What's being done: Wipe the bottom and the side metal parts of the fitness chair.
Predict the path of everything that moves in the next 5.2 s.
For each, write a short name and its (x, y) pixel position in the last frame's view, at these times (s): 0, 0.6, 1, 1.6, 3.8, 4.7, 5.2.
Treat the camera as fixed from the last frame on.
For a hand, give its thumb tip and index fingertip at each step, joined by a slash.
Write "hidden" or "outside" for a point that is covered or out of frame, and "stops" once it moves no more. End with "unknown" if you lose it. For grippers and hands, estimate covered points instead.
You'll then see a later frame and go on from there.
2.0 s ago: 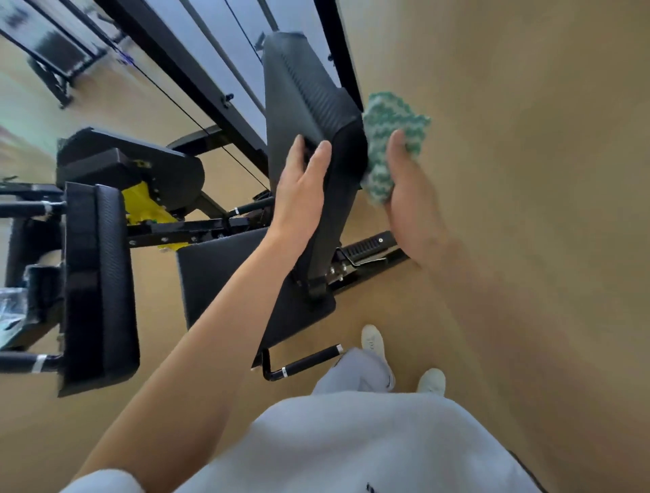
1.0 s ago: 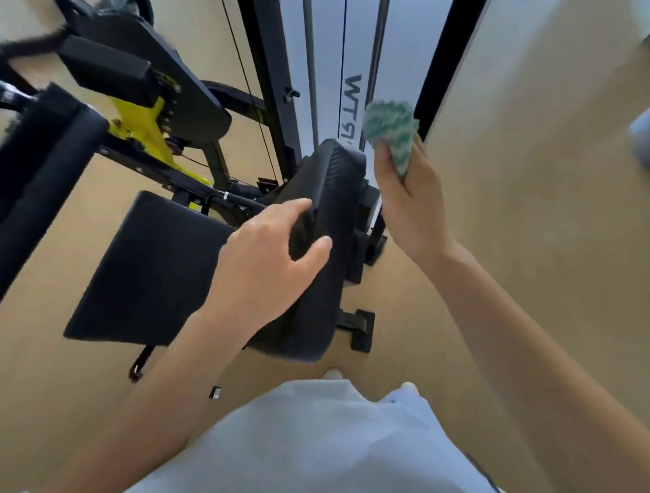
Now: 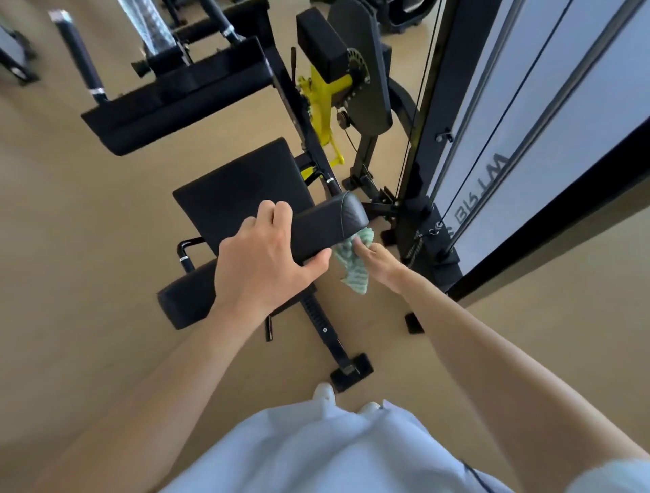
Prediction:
green and white zigzag cleaning cloth: (354, 259) (343, 208) (350, 227) (352, 245) hidden (314, 326) (240, 310)
left hand: (328, 242)/(279, 226) (327, 247)/(286, 226) (353, 308)/(308, 294) (310, 269)/(260, 293) (317, 271)/(278, 286) (290, 348)/(298, 339) (247, 307)/(231, 311)
right hand: (353, 239)/(350, 262) (351, 208)/(332, 205) (346, 204)/(337, 210) (342, 220)/(344, 236) unknown

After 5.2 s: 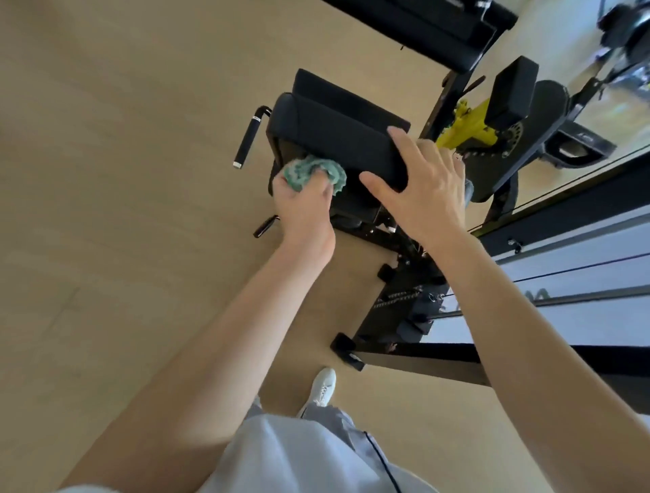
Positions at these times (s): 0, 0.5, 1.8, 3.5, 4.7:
green and white zigzag cleaning cloth: (315, 173) (378, 198) (270, 198) (289, 186) (310, 175)
left hand: (323, 176)/(307, 167) (405, 202)/(394, 199) (265, 202)/(266, 197) (287, 191)/(298, 189) (289, 194)/(305, 166)
right hand: (369, 169)/(395, 129) (412, 169)/(417, 144) (310, 206)/(334, 209) (302, 203)/(330, 202) (346, 225)/(354, 221)

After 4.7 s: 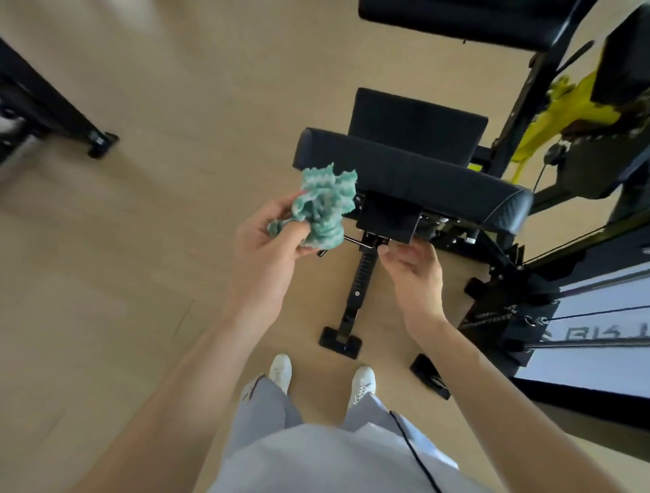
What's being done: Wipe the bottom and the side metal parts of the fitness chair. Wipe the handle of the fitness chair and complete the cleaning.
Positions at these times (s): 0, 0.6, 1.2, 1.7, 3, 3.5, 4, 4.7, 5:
green and white zigzag cleaning cloth: (324, 205) (459, 175) (332, 106) (232, 141) (342, 144) (325, 161) (440, 153) (485, 179) (429, 189)
left hand: (306, 226)/(318, 198) (274, 196)/(278, 154) (236, 206)/(249, 204) (235, 142)/(268, 119) (350, 142)/(344, 141) (319, 155)/(323, 167) (434, 146)/(458, 154) (463, 177)/(465, 189) (407, 180)/(415, 189)
right hand: (383, 247)/(396, 241) (452, 186)/(473, 172) (337, 103)/(345, 79) (240, 130)/(240, 121) (318, 133)/(319, 134) (311, 135)/(312, 135) (359, 147)/(387, 144) (368, 149)/(372, 161) (368, 146)/(371, 158)

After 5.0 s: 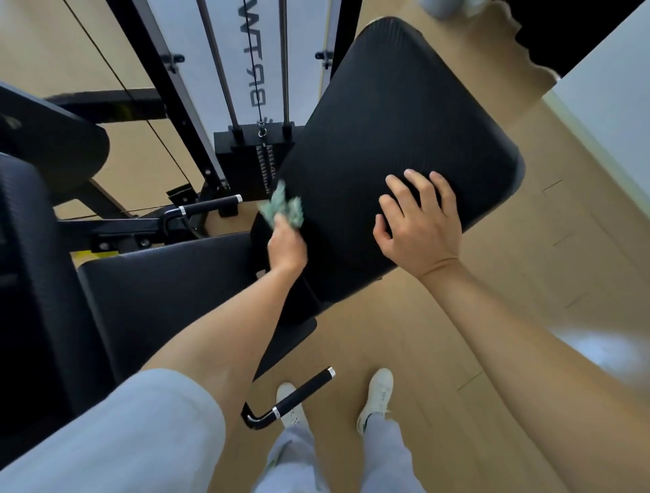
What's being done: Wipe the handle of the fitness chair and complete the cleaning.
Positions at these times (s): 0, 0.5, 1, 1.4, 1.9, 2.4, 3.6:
green and white zigzag cleaning cloth: (281, 208) (420, 109) (325, 277) (392, 250) (322, 432) (292, 432) (285, 409)
left hand: (287, 236)/(285, 226) (417, 146)/(408, 122) (327, 288)/(330, 289) (397, 284)/(391, 252) (328, 418)/(318, 429) (288, 448)/(272, 459) (263, 435)/(260, 418)
right hand: (386, 206)/(390, 196) (523, 161)/(547, 134) (507, 173)/(508, 147) (471, 231)/(497, 197) (338, 426)/(320, 400) (313, 425)/(317, 430) (330, 420)/(328, 418)

